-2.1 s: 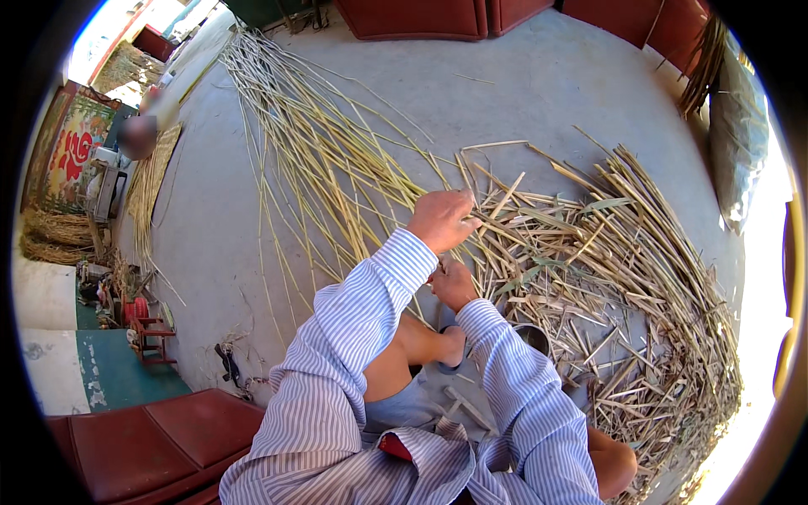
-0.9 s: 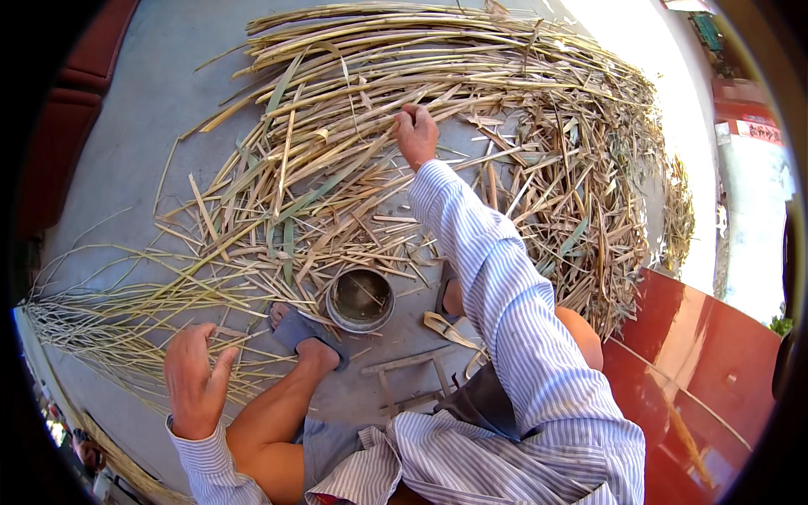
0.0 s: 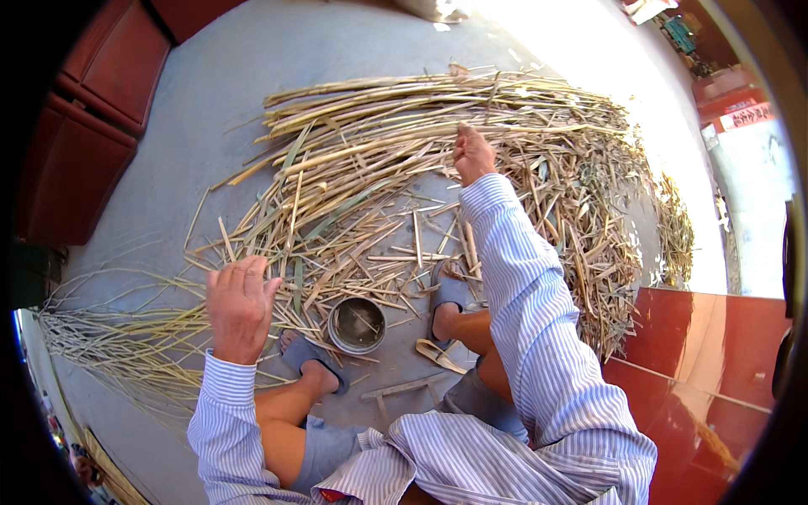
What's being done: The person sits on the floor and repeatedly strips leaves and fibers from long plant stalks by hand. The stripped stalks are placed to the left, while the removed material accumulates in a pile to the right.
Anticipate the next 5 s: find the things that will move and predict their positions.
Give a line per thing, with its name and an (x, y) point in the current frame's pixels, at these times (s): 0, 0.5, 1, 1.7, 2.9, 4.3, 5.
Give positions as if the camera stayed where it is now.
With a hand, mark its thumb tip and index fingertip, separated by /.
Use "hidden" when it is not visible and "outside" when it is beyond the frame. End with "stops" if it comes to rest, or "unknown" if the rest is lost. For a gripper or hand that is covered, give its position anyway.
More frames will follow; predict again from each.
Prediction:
long yellow-green reed stalk: (452, 131) (520, 182) (453, 166) (430, 182) (386, 175) (391, 174) (391, 188)
left hand: (276, 283)/(262, 258) (407, 216)/(375, 206) (372, 195)/(344, 199) (388, 177)/(354, 171) (287, 230)/(259, 229) (247, 221)/(224, 234) (233, 235)/(214, 237)
right hand: (460, 122)/(465, 130) (487, 161)/(469, 172) (468, 167)/(456, 160) (416, 172)/(398, 186) (558, 141)/(531, 137) (492, 142)/(480, 145) (571, 144)/(560, 137)

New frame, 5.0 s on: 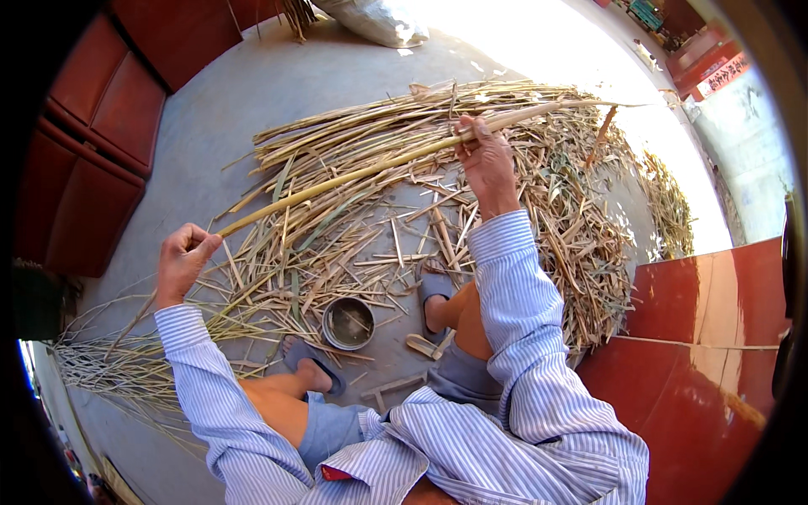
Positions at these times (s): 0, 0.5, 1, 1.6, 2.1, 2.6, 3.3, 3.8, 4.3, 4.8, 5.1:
long yellow-green reed stalk: (328, 186) (327, 192) (320, 189) (303, 169) (298, 197) (293, 198) (295, 218) (284, 259) (284, 240) (277, 248) (275, 247)
tan leaf sheath strip: hidden hidden (496, 117) (465, 142) hidden hidden hidden hidden hidden hidden hidden
tan leaf sheath strip: hidden hidden hidden hidden hidden (474, 120) (463, 135) hidden hidden hidden hidden
left hand: (225, 236)/(211, 241) (265, 231)/(251, 236) (250, 239)/(234, 247) (285, 199)/(271, 202) (211, 267)/(204, 281) (216, 262)/(200, 265) (285, 245)/(278, 239) (269, 293)/(258, 290) (283, 255)/(270, 255) stops
right hand: (474, 122)/(466, 120) (505, 125)/(478, 115) (459, 117)/(450, 120) (431, 136)/(418, 141) (464, 120)/(452, 117) (448, 125)/(445, 131) (427, 134)/(433, 142) (405, 126)/(401, 130) (323, 181)/(322, 181) (381, 130)/(374, 131) (337, 171)/(335, 168)

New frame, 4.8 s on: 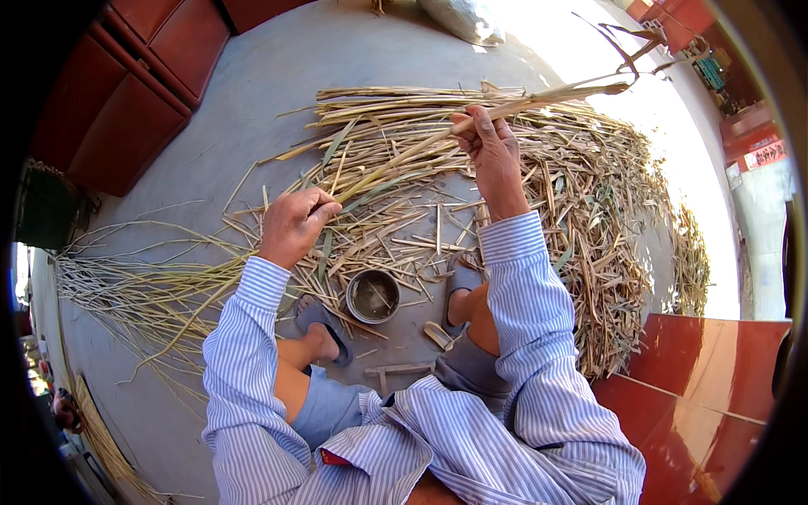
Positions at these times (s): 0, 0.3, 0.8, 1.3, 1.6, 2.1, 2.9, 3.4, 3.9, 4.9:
long yellow-green reed stalk: (338, 199) (335, 199) (344, 191) (354, 185) (363, 179) (375, 182) (366, 181) (363, 184) (355, 195) (350, 189)
bunch of dry reed leaves: hidden hidden hidden hidden hidden hidden hidden (577, 107) (562, 129) (557, 134)
left hand: (335, 211)/(329, 209) (336, 207)/(325, 206) (343, 205)/(330, 199) (349, 180)/(336, 201) (356, 185)/(338, 195) (371, 187)/(351, 192) (367, 190)/(344, 192) (356, 194)/(331, 201) (344, 206)/(320, 207) (367, 190)/(357, 187)
right hand: (474, 113)/(463, 112) (422, 140)/(417, 136) (449, 134)/(444, 133) (520, 120)/(507, 117) (493, 129)/(482, 135) (451, 148)/(460, 159) (491, 124)/(485, 123) (514, 120)/(504, 116) (516, 125)/(506, 128) (495, 142)/(484, 169)

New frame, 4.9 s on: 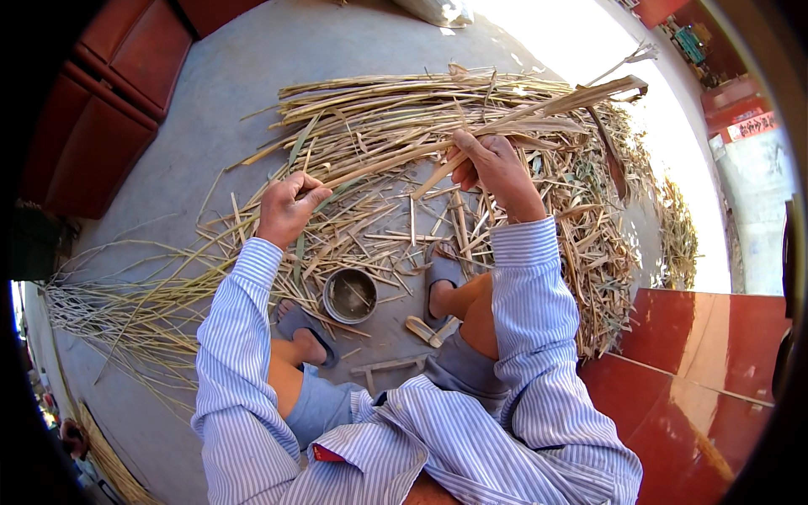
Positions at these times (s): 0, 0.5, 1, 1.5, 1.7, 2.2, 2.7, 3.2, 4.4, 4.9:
long yellow-green reed stalk: (309, 193) (302, 181) (312, 195) (308, 207) (291, 220) (305, 194) (299, 200) (241, 213) (255, 215) (243, 218)
bunch of dry reed leaves: (530, 116) (537, 153) hidden hidden hidden hidden hidden hidden hidden hidden
left hand: (328, 192)/(319, 188) (320, 177)/(310, 177) (336, 196)/(328, 192) (330, 160)/(323, 161) (263, 134)/(253, 136) (332, 191)/(325, 193) (336, 196)/(325, 186) (275, 203)/(265, 207) (298, 195)/(284, 195) (279, 199)/(264, 203)
right hand: (460, 129)/(451, 159) (481, 141)/(457, 158) (471, 126)/(460, 133) (445, 124)/(433, 134) (458, 123)/(444, 132) (460, 115)/(444, 115) (406, 125)/(398, 138) (512, 106)/(497, 104) (441, 106)/(430, 116) (519, 125)/(500, 123)

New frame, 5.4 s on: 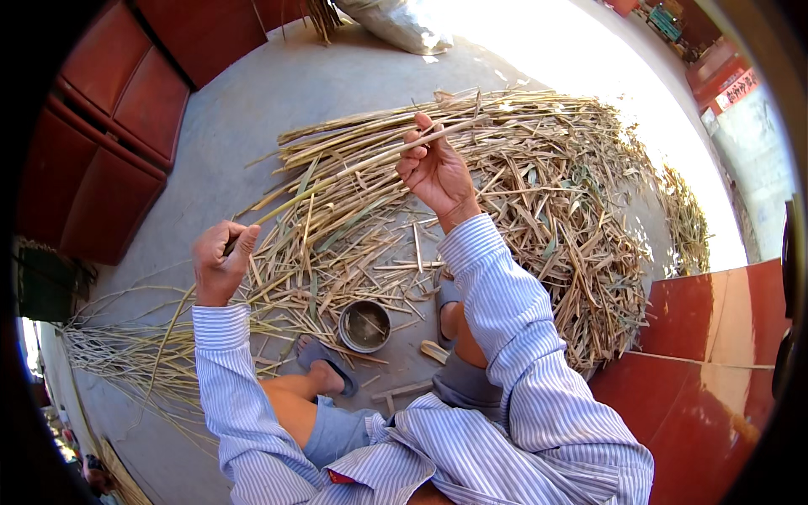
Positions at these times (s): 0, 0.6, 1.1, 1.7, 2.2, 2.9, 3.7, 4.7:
long yellow-green reed stalk: (237, 241) (241, 249) (250, 242) (265, 264) (248, 263) (257, 286) (252, 302) (183, 237)
left hand: (256, 228)/(244, 239) (260, 239)/(244, 252) (282, 222)/(265, 235) (305, 243)/(287, 252) (276, 239)/(259, 254) (289, 267)/(271, 276) (285, 280)/(271, 288) (307, 209)/(302, 207)
right hand: (441, 129)/(417, 116) (423, 151)/(413, 158) (412, 166)/(398, 153) (409, 147)/(399, 160) (415, 162)/(410, 166) (426, 138)/(417, 147) (484, 141)/(476, 151) (466, 188)/(462, 192)

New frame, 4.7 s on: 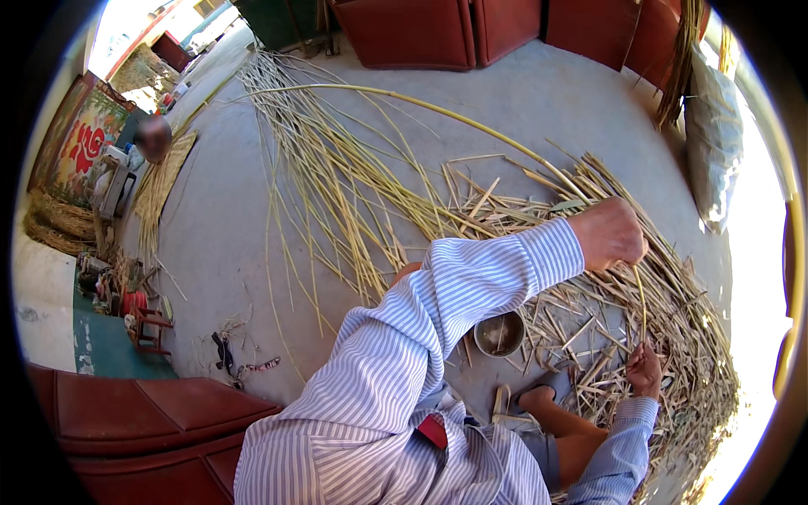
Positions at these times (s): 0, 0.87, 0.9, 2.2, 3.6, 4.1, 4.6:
long yellow-green reed stalk: (486, 129) (422, 188) (419, 195) hidden hidden hidden hidden
long pale reed stalk: hidden hidden hidden (575, 267) (597, 226) (593, 230) (582, 208)
left hand: (617, 250)/(619, 246) (531, 263)/(531, 254) (529, 264)/(530, 252) (561, 253)/(572, 232) (574, 206)/(562, 193) (608, 244)/(598, 231) (587, 207)/(583, 197)
right hand: (647, 341)/(644, 341) (466, 245)/(459, 246) (463, 242)/(456, 243) (608, 284)/(604, 280) (661, 292)/(655, 287) (646, 280)/(637, 270) (666, 307)/(661, 301)

